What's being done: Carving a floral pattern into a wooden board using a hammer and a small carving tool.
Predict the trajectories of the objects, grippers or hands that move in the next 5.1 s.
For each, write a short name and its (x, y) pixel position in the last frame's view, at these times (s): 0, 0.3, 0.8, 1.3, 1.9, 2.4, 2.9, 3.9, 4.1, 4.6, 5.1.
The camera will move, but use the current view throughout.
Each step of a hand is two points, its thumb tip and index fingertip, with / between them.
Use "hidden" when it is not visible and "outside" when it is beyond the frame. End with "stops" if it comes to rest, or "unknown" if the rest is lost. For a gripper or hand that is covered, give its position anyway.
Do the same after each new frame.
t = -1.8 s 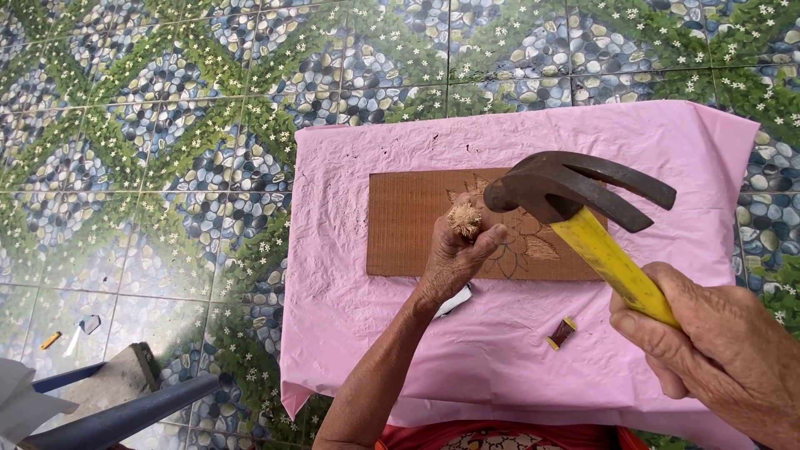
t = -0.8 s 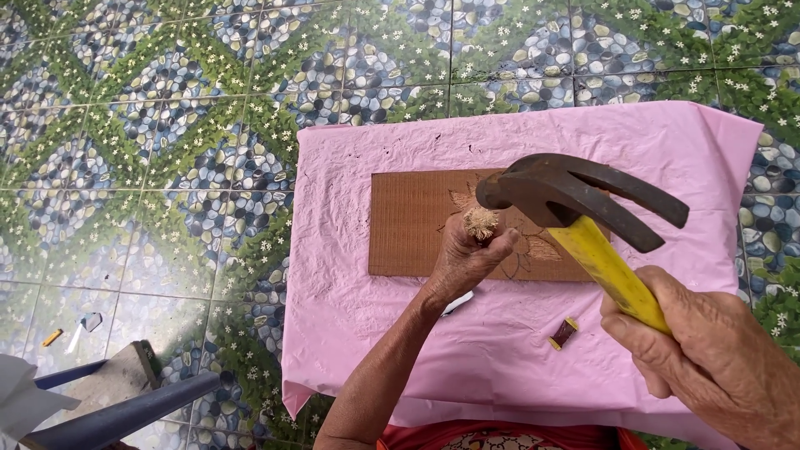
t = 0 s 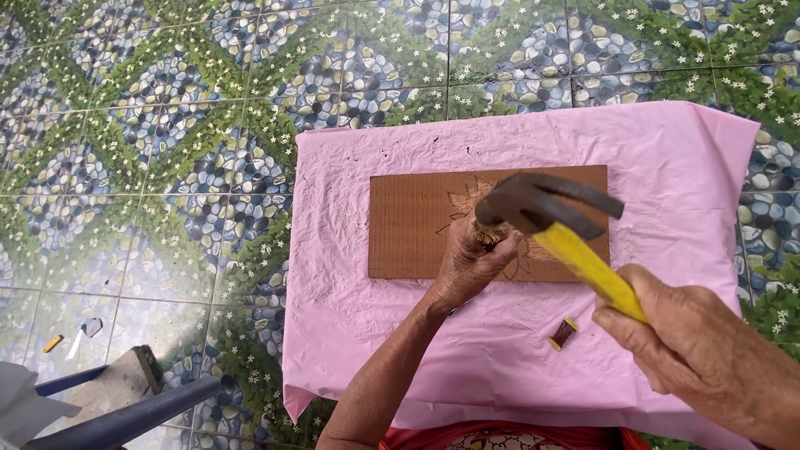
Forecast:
claw hammer with yellow and black handle: (588, 265) (612, 255) (596, 260) (598, 260) (630, 271) (621, 280) (611, 264) (686, 266) (681, 261) (691, 274) (691, 274)
wooden-handled carving chisel: (489, 233) (464, 225) (465, 225) (468, 226) (469, 228) (474, 230) (468, 235) (343, 294) (344, 296) (349, 288) (347, 241)
left hand: (519, 234)/(504, 257) (503, 224)/(488, 234) (502, 227)/(500, 223) (504, 229)/(503, 218) (505, 233)/(483, 246) (506, 237)/(481, 256) (504, 239)/(483, 243) (372, 283)/(363, 266) (373, 281)/(366, 267) (381, 279)/(369, 270) (371, 227)/(366, 224)
right hand: (602, 317)/(624, 329) (619, 310)/(621, 326) (605, 314)/(616, 332) (606, 315)/(616, 330) (639, 331)/(627, 332) (631, 341)/(622, 337) (615, 318)/(629, 325) (677, 291)/(711, 279) (654, 282)/(686, 264) (582, 261)/(610, 236) (571, 288)/(594, 273)

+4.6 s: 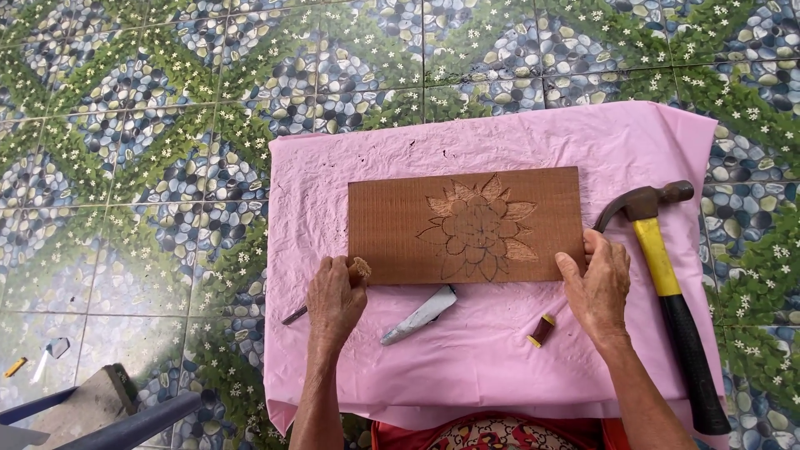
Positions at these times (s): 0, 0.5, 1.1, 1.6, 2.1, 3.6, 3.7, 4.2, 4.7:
claw hammer with yellow and black handle: (660, 269) (660, 269) (660, 269) (660, 269) (660, 269) (556, 246) stops
wooden-handled carving chisel: (330, 292) (326, 245) (345, 192) (344, 198) (351, 205) (360, 236) (366, 230) (391, 230) (409, 229)
wooden board with carved flower: (465, 228) (474, 230) (480, 217) (477, 218) (483, 227) stops
left hand: (362, 282)/(350, 273) (351, 230)/(346, 226) (367, 183)/(362, 170) (370, 189)/(361, 172) (379, 197)/(369, 181) (335, 196)/(346, 219) (353, 190)/(357, 216) (403, 200)/(395, 225) (436, 199)/(425, 225)
right hand: (559, 256)/(585, 232) (550, 283)/(570, 268) (526, 319)/(552, 304) (535, 292)/(580, 242) (541, 304)/(586, 248) (545, 280)/(551, 285) (538, 277)/(547, 284) (537, 276)/(538, 276) (538, 276)/(539, 276)

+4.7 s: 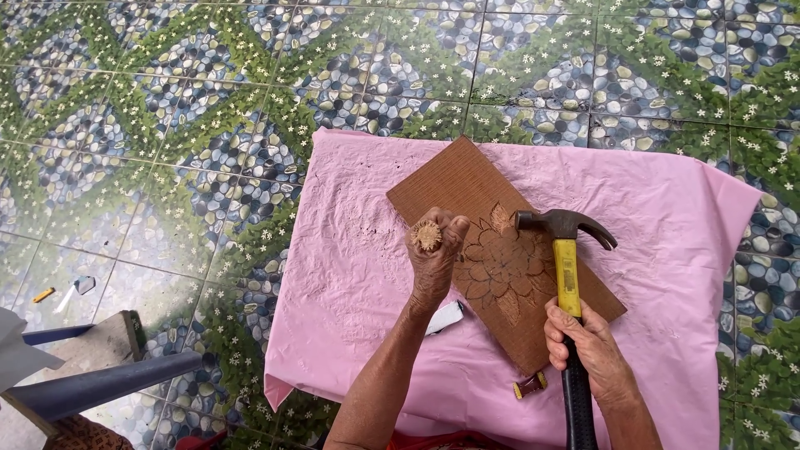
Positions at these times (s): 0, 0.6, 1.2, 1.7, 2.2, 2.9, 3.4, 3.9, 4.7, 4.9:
claw hammer with yellow and black handle: (568, 283) (569, 283) (568, 282) (567, 282) (567, 282) (563, 280) (580, 318) (526, 333) (530, 324) (525, 316)
wooden-handled carving chisel: (431, 241) (414, 265) (420, 266) (425, 271) (430, 279) (433, 276) (428, 265) (445, 263) (446, 257) (442, 255)
left hand: (463, 217)/(448, 240) (426, 243)/(420, 267) (437, 246)/(429, 270) (441, 249)/(434, 272) (449, 257)/(445, 279) (465, 252)/(451, 274) (456, 237)/(444, 260) (470, 236)/(462, 255) (477, 235)/(461, 253) (484, 243)/(463, 251)
right hand: (549, 310)/(549, 311) (549, 310)/(550, 311) (549, 309)/(549, 310) (549, 310)/(549, 310) (549, 310)/(549, 309) (544, 313)/(546, 309) (572, 351)/(573, 316) (545, 369)/(555, 332) (549, 361)/(563, 319) (541, 352)/(549, 317)

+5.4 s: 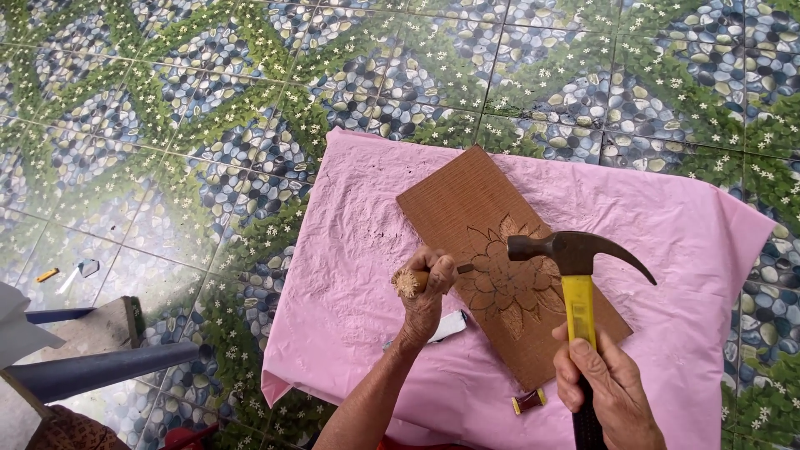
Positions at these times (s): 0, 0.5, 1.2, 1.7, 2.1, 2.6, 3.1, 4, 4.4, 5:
claw hammer with yellow and black handle: (580, 312) (578, 307) (580, 308) (580, 309) (577, 310) (612, 312) (654, 301) (599, 330) (593, 333) (594, 334)
wooden-handled carving chisel: (428, 278) (431, 286) (436, 295) (441, 296) (463, 261) (499, 246) (499, 248) (431, 255) (430, 271) (437, 272)
left hand: (449, 260)/(436, 279) (457, 267)/(445, 287) (468, 275)/(452, 294) (478, 273)/(457, 294) (500, 244)/(484, 262) (524, 234)/(506, 245) (522, 238)/(504, 249) (454, 235)/(439, 255) (459, 252)/(443, 271) (473, 255)/(453, 274)
right hand: (574, 347)/(554, 337) (568, 329)/(557, 323) (568, 329)/(558, 324) (568, 328)/(558, 325) (565, 330)/(559, 326) (605, 343)/(643, 302) (647, 335)/(654, 319) (601, 362)/(590, 361) (594, 365)/(587, 366) (594, 365)/(587, 369)

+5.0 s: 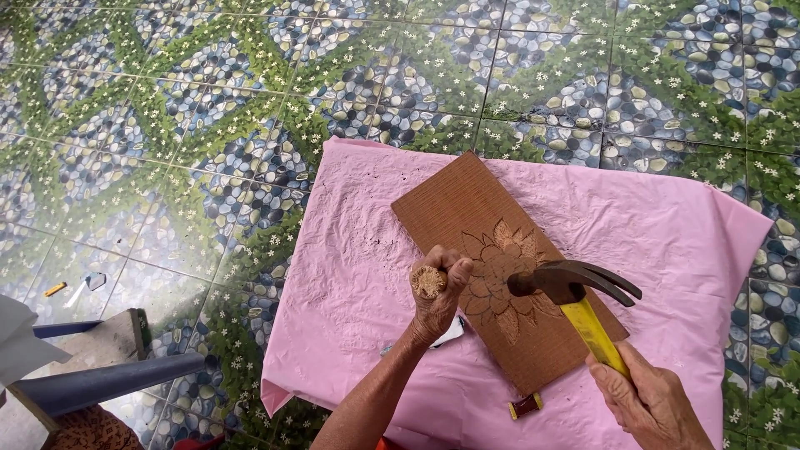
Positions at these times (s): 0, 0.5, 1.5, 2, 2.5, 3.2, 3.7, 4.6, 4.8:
claw hammer with yellow and black handle: (595, 336) (594, 328) (571, 297) (571, 291) (637, 314) (603, 317) (602, 336) (592, 335) (592, 334)
wooden-handled carving chisel: (434, 279) (445, 277) (473, 257) (477, 258) (474, 263) (461, 268) (450, 273) (435, 281) (424, 270)
left hand: (470, 260)/(450, 280) (482, 257)/(461, 276) (495, 237)/(491, 245) (498, 240)/(488, 249) (497, 246)/(483, 261) (487, 247)/(479, 264) (480, 251)/(468, 272) (467, 256)/(454, 278) (449, 246)/(434, 266)
right hand: (596, 368)/(589, 372) (598, 366)/(592, 356) (595, 334)/(609, 300) (598, 332)/(611, 306) (632, 354)/(632, 310) (603, 353)/(589, 351) (608, 355)/(583, 357) (585, 354)/(573, 354) (585, 353)/(571, 353)

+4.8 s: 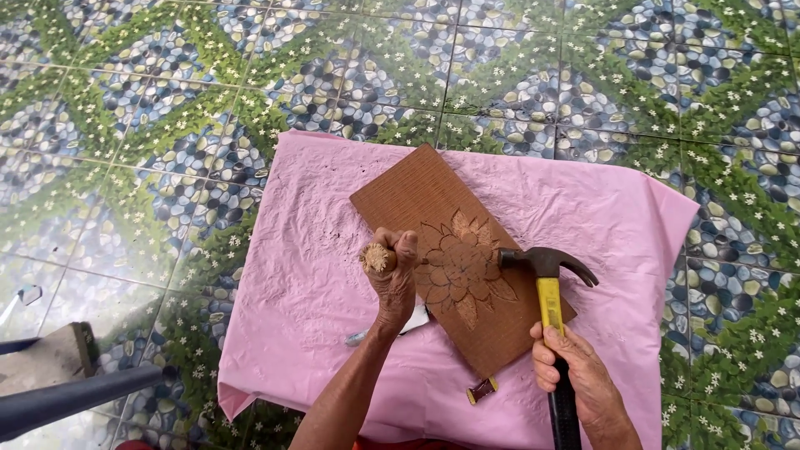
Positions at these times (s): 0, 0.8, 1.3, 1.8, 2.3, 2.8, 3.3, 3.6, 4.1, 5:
claw hammer with yellow and black handle: (551, 312) (550, 311) (588, 303) (579, 325) (591, 331) (545, 317) (543, 315) stops
wooden-handled carving chisel: (388, 260) (373, 267) (379, 292) (392, 254) (395, 228) (391, 220) (396, 222) (400, 224) (409, 227) (450, 215)
left hand: (411, 234)/(397, 256) (394, 241)/(385, 263) (404, 278)/(396, 256) (421, 246)/(413, 232) (417, 226)/(402, 222) (421, 202)/(402, 218) (426, 202)/(406, 220) (435, 203)/(415, 224) (445, 206)/(420, 228) (481, 206)/(458, 223)
right hand: (546, 331)/(533, 333) (545, 329)/(531, 331) (570, 317)/(578, 308) (558, 341)/(559, 321) (571, 349)/(565, 329) (532, 335)/(523, 323) stops

